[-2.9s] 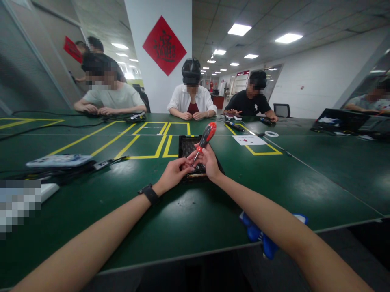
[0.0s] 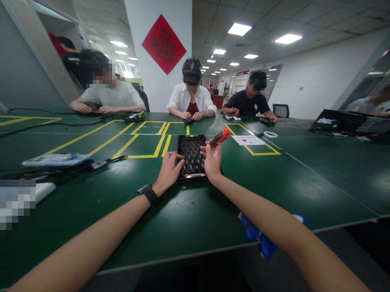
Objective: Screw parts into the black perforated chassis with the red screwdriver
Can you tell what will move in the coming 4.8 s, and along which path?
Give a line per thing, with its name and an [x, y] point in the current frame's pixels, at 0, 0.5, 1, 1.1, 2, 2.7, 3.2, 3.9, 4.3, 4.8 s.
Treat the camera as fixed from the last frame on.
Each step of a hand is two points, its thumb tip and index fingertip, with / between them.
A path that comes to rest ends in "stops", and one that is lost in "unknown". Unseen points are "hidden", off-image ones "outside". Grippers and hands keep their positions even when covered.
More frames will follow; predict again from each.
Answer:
red and black screwdriver: [216, 140] [217, 141] [219, 141] [220, 141] [210, 141] [205, 146] [216, 138] [213, 135] stops
left hand: [183, 161]/[184, 159] [190, 166]/[192, 161] [188, 164]/[190, 163] [188, 164]/[190, 163] [187, 163]/[190, 163] [188, 162]/[189, 165] [184, 161]/[189, 161] [193, 170]/[200, 170] stops
right hand: [208, 145]/[210, 143] [211, 144]/[211, 144] [214, 144]/[213, 144] [214, 145]/[213, 143] [202, 152]/[202, 142] [197, 157]/[194, 147] [210, 147]/[209, 141] [209, 144]/[208, 143] stops

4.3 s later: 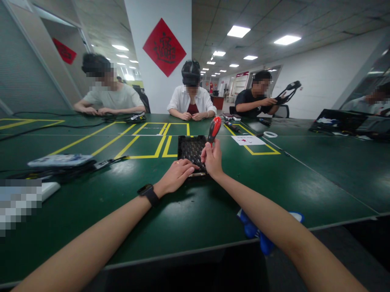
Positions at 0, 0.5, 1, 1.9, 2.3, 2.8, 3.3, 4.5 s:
red and black screwdriver: [213, 134] [210, 134] [224, 135] [219, 134] [217, 133] [213, 133] [217, 137] [213, 134]
left hand: [193, 169]/[200, 168] [193, 169]/[200, 170] [191, 167]/[199, 167] [191, 156]/[192, 156] [203, 163]/[200, 162] [202, 163]/[200, 162] [200, 162]/[201, 162] [204, 163]/[199, 164]
right hand: [208, 143]/[207, 142] [206, 144]/[205, 142] [221, 138]/[218, 139] [213, 142]/[211, 141] [211, 143]/[210, 141] [210, 144]/[206, 142] [213, 142]/[208, 140] [211, 144]/[207, 141]

